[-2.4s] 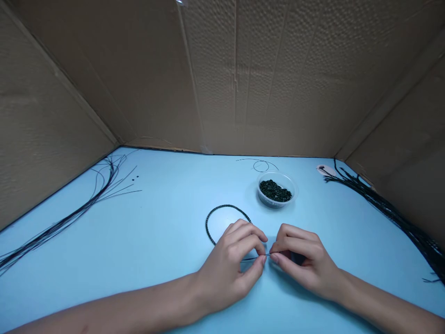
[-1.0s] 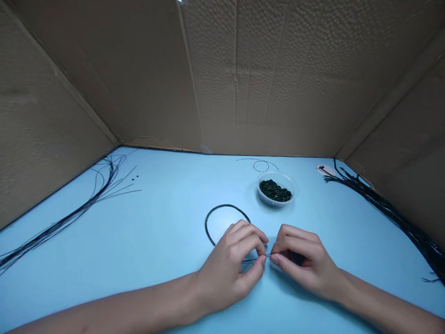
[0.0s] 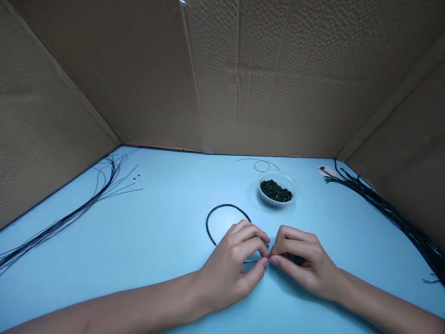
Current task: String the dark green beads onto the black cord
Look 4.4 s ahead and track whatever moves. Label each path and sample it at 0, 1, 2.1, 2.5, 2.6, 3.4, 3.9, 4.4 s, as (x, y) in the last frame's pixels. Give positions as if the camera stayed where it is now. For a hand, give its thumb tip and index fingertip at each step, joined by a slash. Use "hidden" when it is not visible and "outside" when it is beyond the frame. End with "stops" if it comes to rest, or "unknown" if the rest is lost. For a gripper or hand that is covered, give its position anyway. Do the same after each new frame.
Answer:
dark green bead: hidden hidden hidden hidden (277, 180) (276, 240) (275, 236) (273, 235)
right hand: (274, 257)/(271, 264) (284, 188)/(281, 191) (280, 182)/(277, 184) (279, 183)/(280, 184) (278, 181)/(282, 184) (280, 240)/(278, 243) (278, 236)/(276, 240) (280, 237)/(271, 238)

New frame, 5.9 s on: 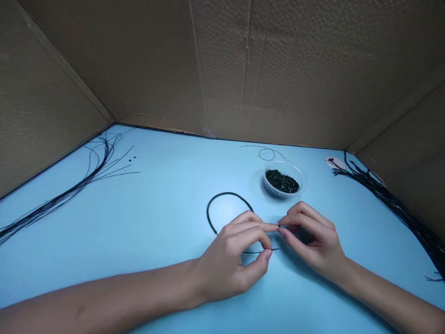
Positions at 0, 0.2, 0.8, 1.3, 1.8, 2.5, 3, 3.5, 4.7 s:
dark green bead: (280, 226) (279, 228) (281, 228) (279, 231) (279, 241) stops
right hand: (284, 230)/(280, 230) (284, 231)/(278, 230) (286, 230)/(279, 229) (285, 231)/(279, 233) (280, 237)/(279, 239) (277, 242)/(276, 243) stops

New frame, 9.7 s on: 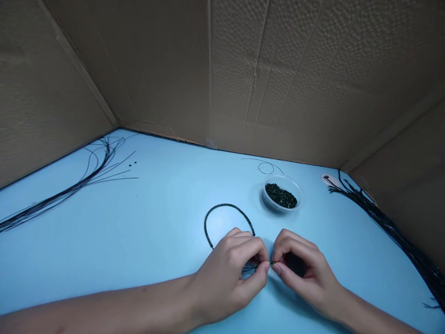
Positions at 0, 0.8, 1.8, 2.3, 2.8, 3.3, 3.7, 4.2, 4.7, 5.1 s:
black cord strung with dark green beads: (205, 225) (205, 226) (214, 230) (221, 234) (228, 229) (224, 232) (215, 229) (213, 226) (212, 223) (213, 222)
left hand: (264, 263)/(263, 272) (268, 260)/(268, 270) (265, 260)/(267, 267) (268, 260)/(269, 267) (266, 260)/(267, 268) (251, 254)/(268, 256) (235, 257)/(266, 245) (268, 262)/(272, 268) (268, 263)/(270, 271) (267, 262)/(269, 271)
right hand: (274, 262)/(277, 270) (275, 258)/(280, 268) (297, 236)/(298, 247) (278, 261)/(278, 257) (290, 241)/(291, 249) (289, 242)/(292, 246) (288, 241)/(290, 250) (275, 261)/(277, 268) (274, 265)/(276, 273) (274, 267)/(277, 275)

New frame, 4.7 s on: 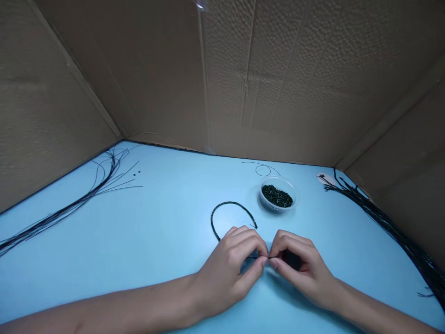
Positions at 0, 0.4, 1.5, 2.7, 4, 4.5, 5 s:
dark green bead: hidden hidden hidden (285, 212) (274, 237) (274, 234) (277, 244)
left hand: (264, 258)/(266, 265) (263, 257)/(265, 266) (260, 258)/(261, 265) (260, 252)/(261, 261) (262, 251)/(265, 259) (261, 251)/(264, 259) (259, 248)/(260, 256)
right hand: (271, 259)/(273, 267) (270, 261)/(273, 269) (286, 195)/(288, 193) (287, 209)/(287, 213) (279, 239)/(275, 240) (279, 236)/(274, 239) (277, 243)/(277, 248)

